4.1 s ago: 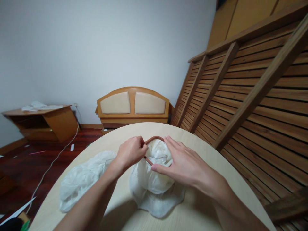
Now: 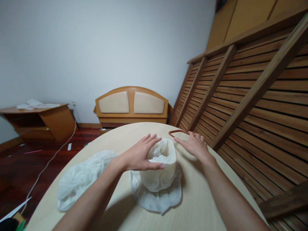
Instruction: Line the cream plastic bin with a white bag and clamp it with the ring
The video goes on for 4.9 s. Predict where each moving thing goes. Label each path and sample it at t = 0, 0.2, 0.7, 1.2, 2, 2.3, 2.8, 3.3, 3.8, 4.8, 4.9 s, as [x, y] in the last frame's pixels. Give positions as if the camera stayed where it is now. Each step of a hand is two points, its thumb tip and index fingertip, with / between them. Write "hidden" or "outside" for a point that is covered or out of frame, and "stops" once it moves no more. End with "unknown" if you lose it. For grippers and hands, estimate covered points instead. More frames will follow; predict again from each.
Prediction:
brown plastic ring: [182, 136] [187, 144] [192, 146] [193, 146] [196, 148] stops
cream plastic bin: [159, 168] [159, 168] [159, 168] [159, 167] [155, 152] [153, 145] [152, 144] [152, 144] [153, 144] [155, 145] [155, 145]
white plastic bag: [157, 180] [157, 180] [157, 180] [157, 178] [156, 161] [152, 154] [151, 153] [151, 152] [152, 146] [155, 145] [155, 145]
left hand: [163, 170]/[161, 139] [163, 169]/[160, 139] [163, 169]/[160, 140] [164, 167]/[161, 138] [157, 146]/[157, 144] [150, 140]/[151, 141] [149, 139]/[149, 140] [147, 140]/[149, 140] [150, 140]/[151, 141] [151, 142]/[154, 141] [152, 143]/[155, 141]
right hand: [174, 138]/[190, 133] [178, 143]/[193, 143] [185, 147]/[202, 147] [166, 144]/[165, 144] [161, 146]/[160, 146] [160, 154]/[159, 156] [160, 173]/[155, 175] [160, 171]/[156, 173] [158, 154]/[157, 156] [159, 146]/[157, 138] [160, 146]/[157, 141]

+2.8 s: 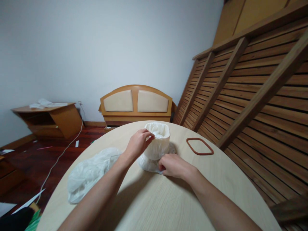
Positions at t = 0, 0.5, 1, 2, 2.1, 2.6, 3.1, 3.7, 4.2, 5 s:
cream plastic bin: [157, 142] [157, 143] [159, 142] [161, 143] [161, 143] [168, 151] [168, 160] stops
white plastic bag: [157, 151] [157, 150] [158, 143] [160, 142] [160, 143] [166, 147] [166, 147] [165, 144] [163, 147] [167, 152]
left hand: [153, 137]/[154, 138] [152, 138]/[154, 138] [155, 138]/[156, 139] [156, 140]/[159, 139] [156, 141]/[160, 139] [164, 146]/[165, 143] [154, 157]/[152, 154] [147, 134]/[148, 135] [152, 130]/[153, 130] [162, 139]/[164, 141]
right hand: [165, 171]/[160, 173] [165, 169]/[161, 171] [164, 152]/[162, 154] [164, 144]/[162, 137] [165, 144]/[162, 139] [171, 147]/[166, 146] [174, 147]/[169, 147] [172, 148]/[168, 149] [165, 153]/[162, 153] [168, 139]/[165, 139]

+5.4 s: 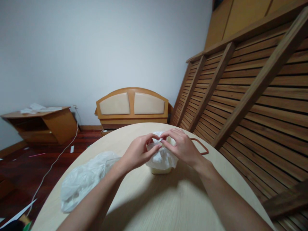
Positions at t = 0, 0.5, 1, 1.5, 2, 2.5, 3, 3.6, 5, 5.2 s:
white plastic bag: [162, 154] [166, 159] [165, 158] [164, 155] [161, 155] [160, 151] [161, 150] [161, 152] [159, 144] [161, 147]
left hand: [160, 144]/[160, 142] [156, 145]/[159, 144] [158, 143]/[157, 136] [149, 132]/[149, 134] [143, 130]/[143, 132] [148, 132]/[147, 134] [153, 137]/[152, 137] [164, 147]/[161, 141] [145, 128]/[144, 130] [151, 134]/[151, 137]
right hand: [161, 141]/[160, 139] [166, 137]/[163, 137] [162, 139]/[161, 138] [170, 135]/[167, 134] [165, 153]/[167, 147] [166, 145]/[166, 146] [170, 136]/[168, 135] [163, 142]/[161, 137] [172, 134]/[172, 123] [160, 152]/[163, 123]

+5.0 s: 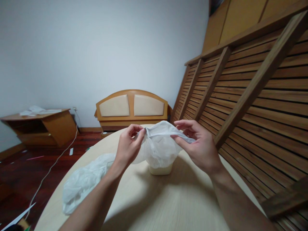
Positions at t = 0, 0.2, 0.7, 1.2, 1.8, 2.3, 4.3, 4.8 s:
cream plastic bin: [161, 165] [161, 165] [161, 165] [161, 165] [161, 165] [161, 165] [153, 158] [147, 157]
white plastic bag: [159, 145] [161, 147] [157, 156] [161, 178] [163, 178] [166, 184] [168, 161] [171, 163]
left hand: [146, 130]/[145, 132] [152, 136]/[151, 138] [157, 174]/[160, 177] [138, 171]/[137, 163] [152, 187]/[145, 175] [156, 193]/[155, 187] [154, 171]/[144, 150] [137, 168]/[137, 147]
right hand: [171, 135]/[172, 124] [160, 152]/[163, 125] [164, 176]/[158, 174] [161, 221]/[160, 222] [160, 225]/[158, 227] [183, 157]/[188, 150] [181, 172]/[171, 150] [183, 174]/[175, 150]

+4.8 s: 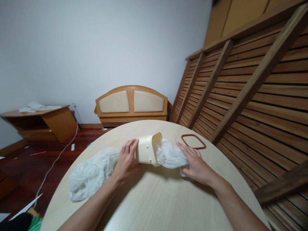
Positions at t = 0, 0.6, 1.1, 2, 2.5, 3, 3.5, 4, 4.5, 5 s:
cream plastic bin: [149, 150] [154, 156] [151, 154] [135, 139] [137, 141] [135, 139] stops
white plastic bag: [171, 155] [185, 161] [179, 161] [174, 155] [177, 159] [169, 161] [165, 169] [156, 177] [158, 179] [157, 179]
left hand: [139, 160]/[139, 140] [141, 162]/[147, 146] [139, 160]/[143, 143] [131, 153]/[123, 135] [141, 154]/[125, 138] [140, 152]/[121, 139] [158, 189]/[162, 164] [152, 186]/[146, 167] [153, 183]/[160, 172] [161, 181]/[160, 174]
right hand: [182, 165]/[175, 144] [166, 173]/[167, 147] [173, 168]/[166, 153] [186, 154]/[180, 150] [182, 163]/[175, 159] [172, 169]/[163, 163] [166, 183]/[159, 179] [177, 160]/[173, 156] [183, 163]/[185, 167] [180, 164]/[177, 166]

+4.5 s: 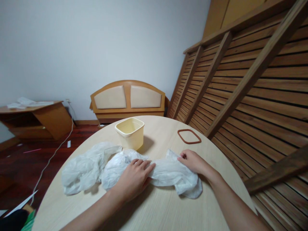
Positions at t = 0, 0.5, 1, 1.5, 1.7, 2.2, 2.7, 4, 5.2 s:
white plastic bag: [154, 173] [153, 173] [146, 173] [145, 170] [143, 170] [139, 167] [143, 172] [161, 169] [163, 170]
left hand: [149, 177]/[156, 166] [156, 174]/[155, 168] [152, 169]/[156, 161] [141, 156]/[143, 155] [135, 151]/[137, 149] [132, 146]/[132, 144] [139, 162]/[142, 165] [150, 180]/[147, 158] [141, 198]/[146, 188]
right hand: [179, 157]/[180, 161] [175, 158]/[172, 159] [165, 167]/[163, 168] [169, 158]/[168, 147] [171, 156]/[169, 145] [167, 156]/[167, 150] [171, 151]/[171, 146] [201, 146]/[201, 146] [164, 170]/[160, 155]

